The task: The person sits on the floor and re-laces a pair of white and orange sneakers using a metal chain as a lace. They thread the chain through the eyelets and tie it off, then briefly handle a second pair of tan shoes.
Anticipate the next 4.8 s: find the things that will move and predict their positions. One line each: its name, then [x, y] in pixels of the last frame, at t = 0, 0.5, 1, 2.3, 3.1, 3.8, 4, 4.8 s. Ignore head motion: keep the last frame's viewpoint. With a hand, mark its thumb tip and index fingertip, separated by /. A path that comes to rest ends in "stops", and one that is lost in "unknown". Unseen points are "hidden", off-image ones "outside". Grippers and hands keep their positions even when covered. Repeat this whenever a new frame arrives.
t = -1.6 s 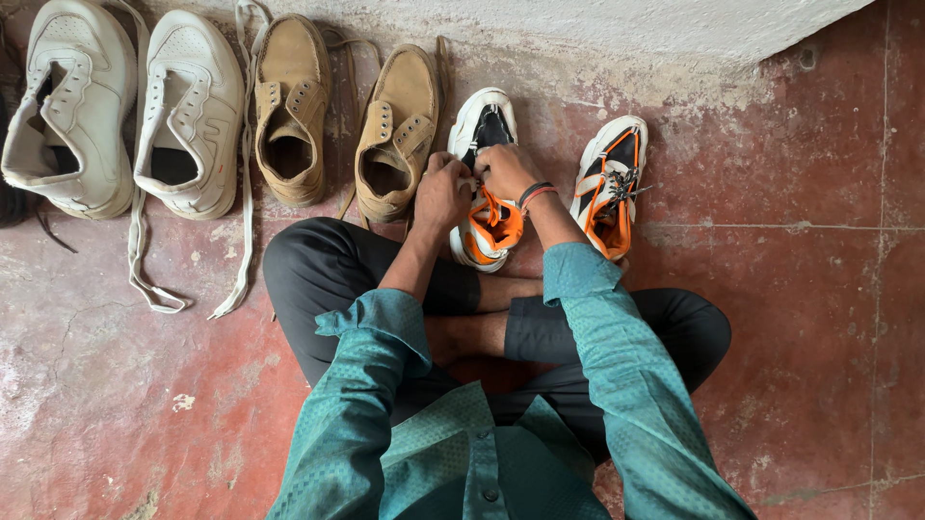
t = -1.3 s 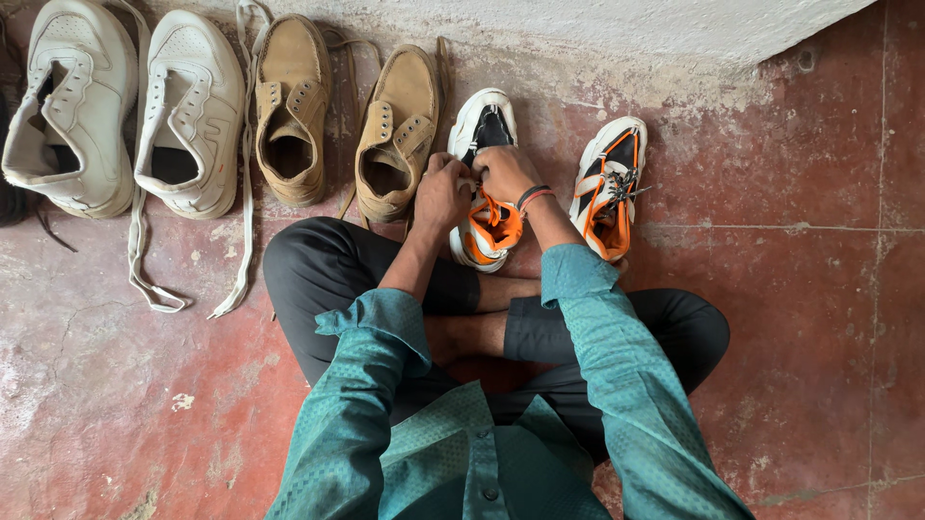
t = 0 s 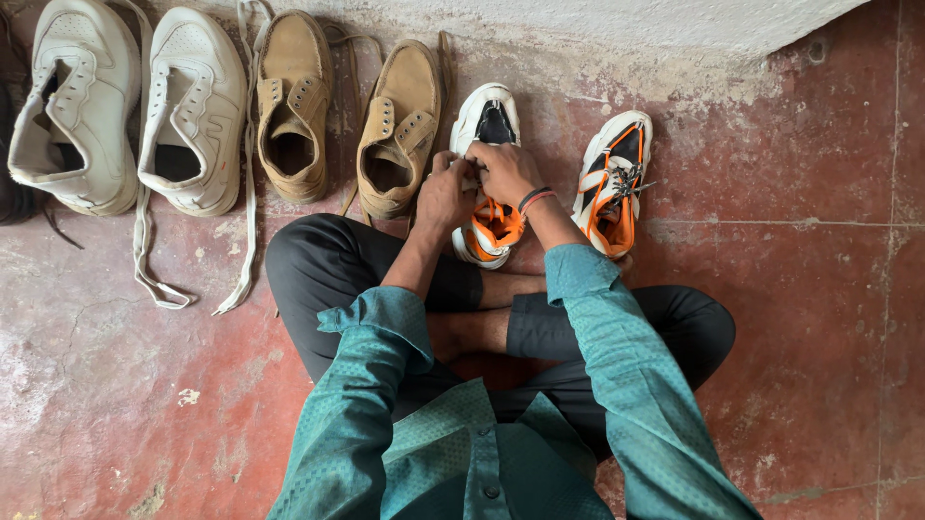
black-and-white speckled lace: hidden hidden hidden hidden [472, 237] [471, 288] [488, 307] [476, 321]
left hand: [471, 188]/[469, 172] [467, 191]/[472, 172] [472, 180]/[482, 166] [475, 179]/[470, 172] [463, 280]/[457, 275] [471, 460]/[474, 455] [504, 498]/[503, 489] [478, 447]/[478, 448]
right hand: [482, 168]/[474, 157] [490, 169]/[482, 157] [490, 170]/[484, 150] [489, 164]/[481, 144] [511, 155]/[498, 142] [517, 181]/[519, 179] [526, 176]/[524, 179] [495, 180]/[498, 166]

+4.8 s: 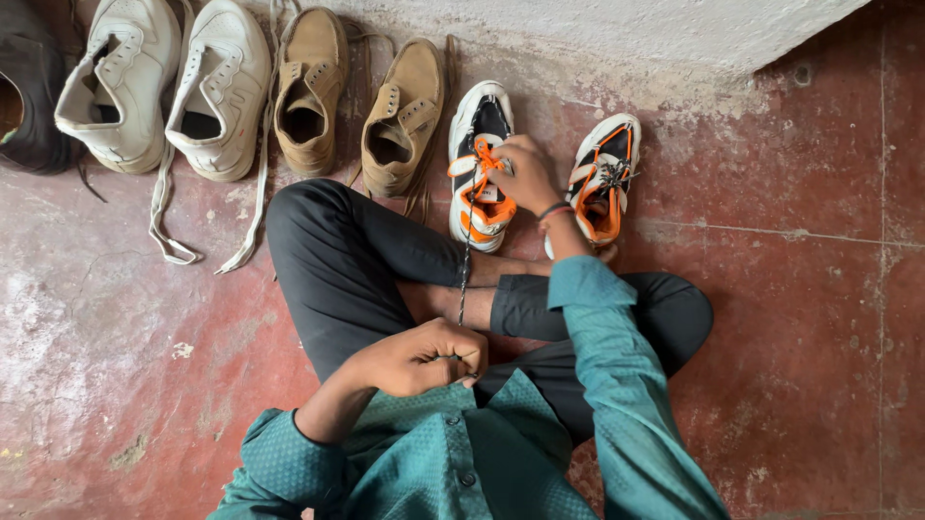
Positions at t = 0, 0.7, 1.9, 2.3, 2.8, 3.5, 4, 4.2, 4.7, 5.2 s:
white, orange and black sneaker: [481, 166] [484, 169] [509, 191] [511, 177] [523, 175] [517, 174] stops
black-and-white speckled lace: [467, 260] [465, 260] [484, 290] [458, 266] [553, 185] [557, 223] [553, 243] [560, 233] [568, 201] [562, 219]
left hand: [462, 378]/[462, 382] [434, 376]/[425, 376] [490, 472]/[475, 439] [548, 179]/[540, 141] [549, 145]/[534, 138] [537, 145]/[523, 134] [533, 143]/[519, 133] [522, 143]/[505, 124] [487, 239]/[471, 223] [531, 224]/[521, 193]
right hand: [499, 170]/[502, 157] [507, 157]/[509, 154] [576, 187]/[565, 195] [564, 183]/[558, 206] [550, 206]/[549, 229] [544, 302]/[553, 315] [539, 340]/[549, 353] [552, 326]/[552, 327] [637, 209]/[634, 193] [595, 279]/[607, 240]

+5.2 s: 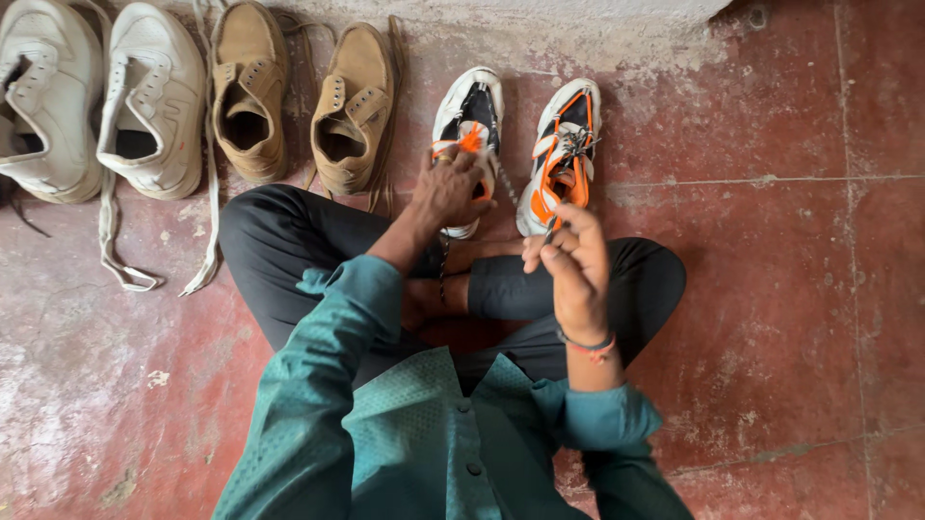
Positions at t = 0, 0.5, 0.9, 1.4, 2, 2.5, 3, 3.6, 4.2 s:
white, orange and black sneaker: [465, 150] [471, 149] [481, 154] [475, 145] [475, 145] [447, 136] [456, 134] [456, 124] [434, 132]
black-and-white speckled lace: [510, 192] [509, 239] [507, 252] [541, 188] [527, 141] [471, 123] [492, 186] [485, 125] [498, 162]
left hand: [492, 201]/[479, 171] [495, 201]/[473, 170] [498, 204]/[474, 173] [461, 219]/[439, 202] [405, 127]/[395, 145] [455, 61]/[444, 56] [463, 65]/[452, 70] [449, 100]/[433, 84] [442, 103]/[450, 122]
right hand: [549, 249]/[558, 208] [513, 325]/[520, 289] [509, 355]/[510, 324] [597, 230]/[620, 187] [651, 98]/[650, 103] [459, 146]/[466, 135] [436, 207]/[435, 206] [451, 175]/[449, 176] [586, 92]/[587, 90]

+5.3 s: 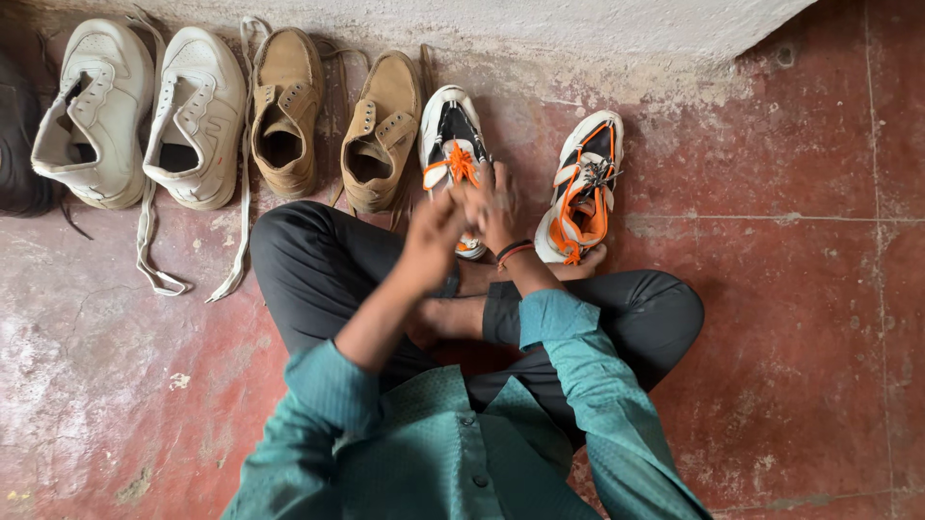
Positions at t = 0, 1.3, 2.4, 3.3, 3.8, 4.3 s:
white, orange and black sneaker: [454, 166] [408, 164] [467, 167] [481, 197] stops
black-and-white speckled lace: [487, 162] [453, 285] [436, 238] [505, 180] [537, 174] [547, 191]
left hand: [477, 212]/[483, 213] [486, 352]/[500, 354] [451, 302]/[464, 305] [431, 256]/[449, 261] [545, 136]/[566, 122] [573, 117]/[578, 77]
right hand: [466, 216]/[483, 165] [377, 119]/[394, 74] [485, 127]/[486, 95] [512, 193]/[520, 205] [602, 123]/[582, 133] [565, 145]/[554, 133]

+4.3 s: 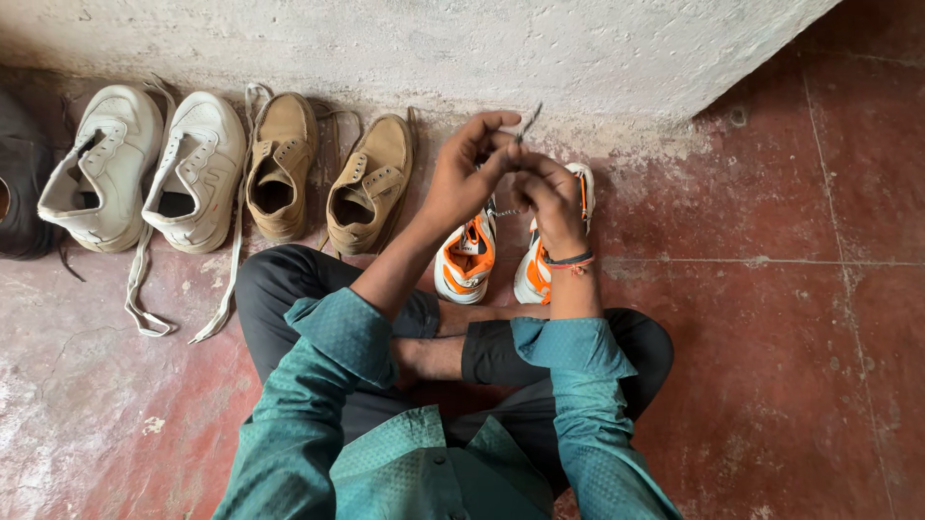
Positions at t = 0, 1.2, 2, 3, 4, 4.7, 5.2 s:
black-and-white speckled lace: [506, 211] [427, 178] [492, 308] [483, 160] [487, 194] [491, 188] [506, 215]
left hand: [519, 145]/[521, 112] [477, 185]/[477, 176] [479, 168]/[477, 169] [465, 165]/[477, 148] [478, 180]/[468, 199] [478, 169]/[467, 194] [446, 234]/[441, 241]
right hand: [522, 172]/[512, 162] [467, 319]/[458, 321] [508, 351]/[494, 351] [500, 156]/[497, 153] [497, 184]/[496, 184] [499, 195]/[495, 201] [540, 223]/[528, 220]

